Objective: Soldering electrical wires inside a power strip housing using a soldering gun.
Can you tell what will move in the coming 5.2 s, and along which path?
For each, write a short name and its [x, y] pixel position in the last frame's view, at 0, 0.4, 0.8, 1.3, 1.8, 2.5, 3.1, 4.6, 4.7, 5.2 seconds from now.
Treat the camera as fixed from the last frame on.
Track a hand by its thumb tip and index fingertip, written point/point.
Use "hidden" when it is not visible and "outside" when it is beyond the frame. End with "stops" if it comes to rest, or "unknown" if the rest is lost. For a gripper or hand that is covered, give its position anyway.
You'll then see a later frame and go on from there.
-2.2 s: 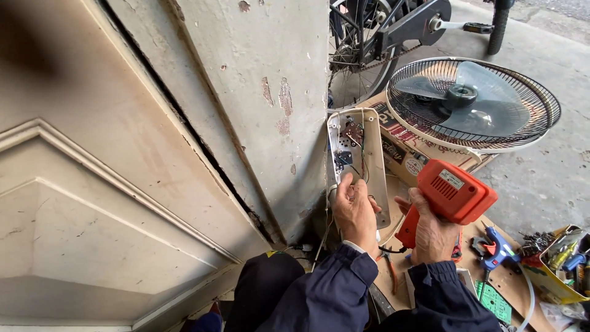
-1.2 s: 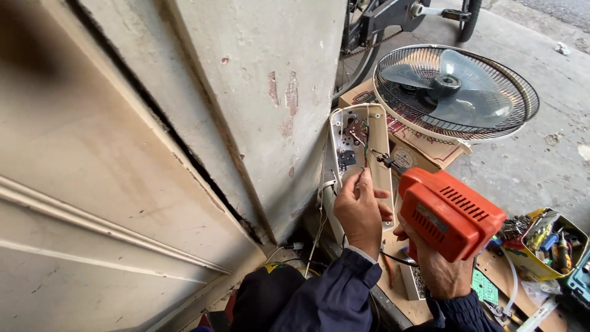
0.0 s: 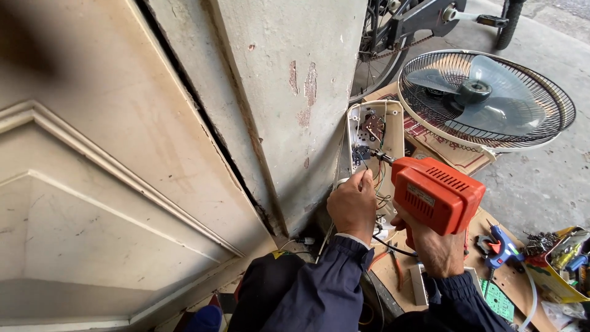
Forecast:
orange soldering gun: [435, 195] [439, 194] [440, 194] [433, 192] [434, 190] [492, 196] [477, 195] [476, 198] [467, 199] [472, 201]
thin insulated wire: [365, 166] [365, 166] [363, 165] [363, 166] [362, 166] [420, 187] [414, 189] [374, 166] [369, 168] [369, 167]
left hand: [367, 172]/[370, 182] [366, 172]/[368, 174] [367, 172]/[366, 174] [366, 172]/[364, 176] [366, 175]/[365, 176] [411, 190]/[413, 189] [406, 189]/[409, 190] [380, 176]/[376, 168] [377, 177]/[376, 170] [377, 171]/[376, 178]
right hand: [399, 200]/[397, 210] [404, 201]/[400, 212] [397, 195]/[398, 222] [395, 195]/[396, 221] [397, 197]/[398, 222] [432, 188]/[443, 183] [419, 189]/[428, 183] [418, 194]/[424, 192] [412, 198]/[418, 194] [417, 203]/[418, 200]

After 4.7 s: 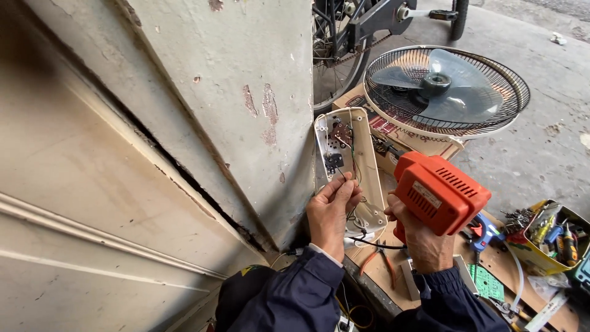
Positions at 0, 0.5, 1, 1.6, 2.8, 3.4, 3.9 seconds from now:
orange soldering gun: [439, 194] [443, 195] [435, 191] [416, 197] [401, 187] stops
right hand: [388, 199]/[393, 195] [393, 203]/[393, 201] [389, 196]/[403, 177] [384, 207]/[389, 193] [372, 195]/[381, 175] [374, 197]/[380, 186] [378, 217]/[384, 220]

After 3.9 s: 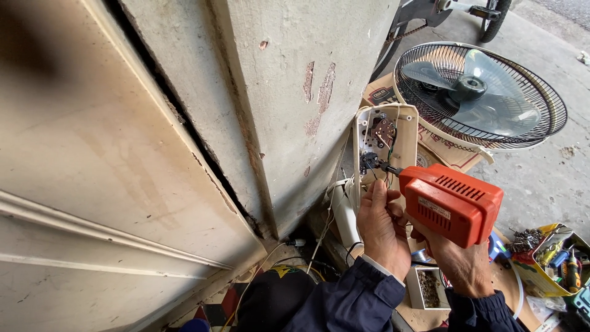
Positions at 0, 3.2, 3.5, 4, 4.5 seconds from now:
orange soldering gun: [449, 204] [452, 206] [456, 207] [486, 212] [560, 235]
right hand: [413, 234]/[417, 238] [411, 213]/[416, 213] [414, 212]/[417, 223] [431, 211]/[433, 212] [520, 207]/[544, 211]

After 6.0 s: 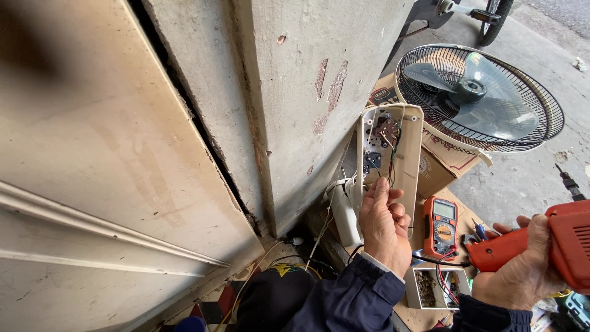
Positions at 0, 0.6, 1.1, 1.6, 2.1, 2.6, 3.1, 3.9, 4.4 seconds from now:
orange soldering gun: [567, 246] [567, 245] [565, 245] [565, 245] [563, 243] [564, 244] [564, 243] [567, 244] [552, 236]
right hand: [539, 216]/[557, 225] [539, 216]/[560, 226] [536, 215]/[548, 221] [537, 215]/[549, 220] [534, 215]/[549, 221] [534, 216]/[549, 220] [533, 216]/[552, 220] [535, 217]/[552, 222] [508, 215]/[519, 223]

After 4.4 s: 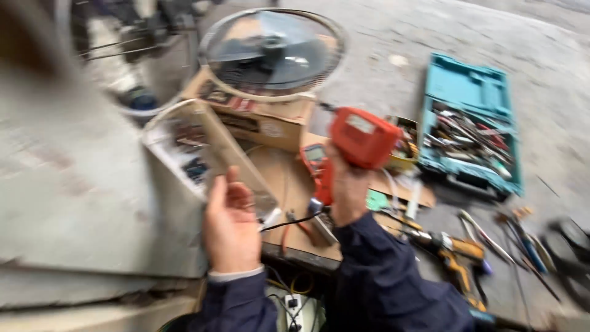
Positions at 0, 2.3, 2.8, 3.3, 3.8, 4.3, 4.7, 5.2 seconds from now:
orange soldering gun: [360, 140] [461, 262] [457, 285] hidden hidden hidden hidden hidden
right hand: [326, 144]/[340, 143] [453, 250]/[434, 247] [441, 268]/[420, 271] unknown

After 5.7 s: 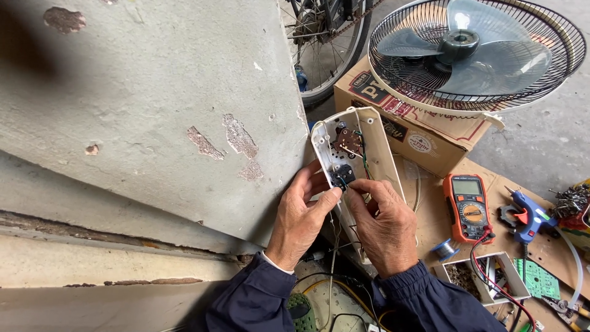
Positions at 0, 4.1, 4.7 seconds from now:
thin insulated wire: [346, 186] hidden [373, 205]
left hand: [337, 190]/[329, 162] [399, 167]/[417, 191] [332, 233]/[328, 216]
right hand: [351, 193]/[351, 190] outside [393, 268]/[387, 250]

